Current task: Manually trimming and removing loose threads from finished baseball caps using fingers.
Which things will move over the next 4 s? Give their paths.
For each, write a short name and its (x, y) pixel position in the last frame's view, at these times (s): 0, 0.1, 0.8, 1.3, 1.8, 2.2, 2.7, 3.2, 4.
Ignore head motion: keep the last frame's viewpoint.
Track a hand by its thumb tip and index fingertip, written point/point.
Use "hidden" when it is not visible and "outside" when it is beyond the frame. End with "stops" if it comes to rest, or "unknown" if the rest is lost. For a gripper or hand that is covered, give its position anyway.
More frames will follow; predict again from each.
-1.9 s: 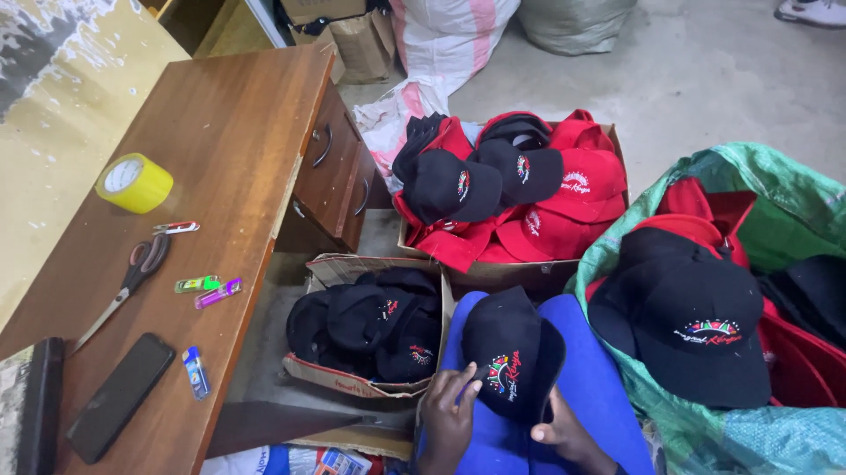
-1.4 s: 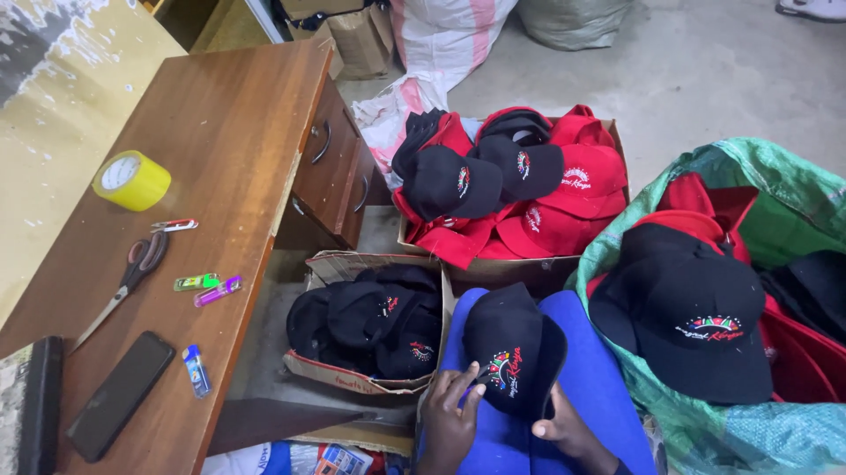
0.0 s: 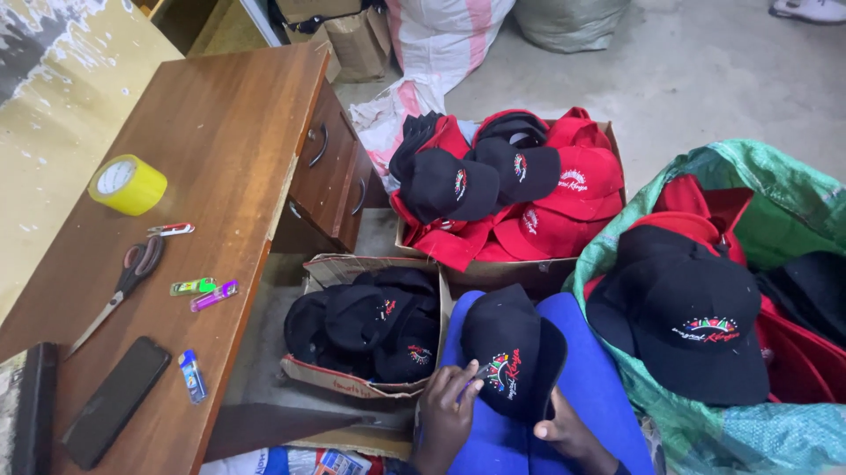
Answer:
small metal thread snips: (471, 381) (471, 378) (470, 372) (478, 373) (478, 372) (479, 373) (479, 369) (478, 361) (476, 358)
left hand: (479, 383)/(479, 364) (479, 383)/(479, 361) (473, 377)/(480, 360) (480, 378)/(482, 359) (480, 377)/(483, 363) (481, 378)/(483, 361) (478, 380)/(481, 359) (469, 373)/(483, 356) (472, 366)/(481, 350)

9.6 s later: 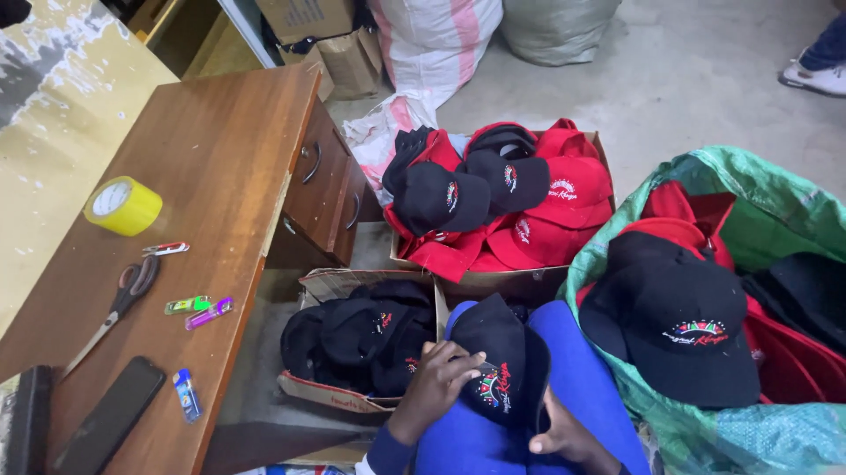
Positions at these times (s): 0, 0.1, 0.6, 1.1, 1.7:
small metal thread snips: (473, 363) (474, 363) (475, 366) (496, 384) (491, 383)
left hand: (476, 374)/(485, 359) (477, 375)/(485, 356) (480, 371)/(487, 355) (494, 401)/(492, 379) (488, 392)/(492, 373)
right hand: (529, 449)/(523, 357) (531, 450)/(526, 356) (530, 440)/(524, 359) (541, 391)/(525, 362) (534, 394)/(521, 361)

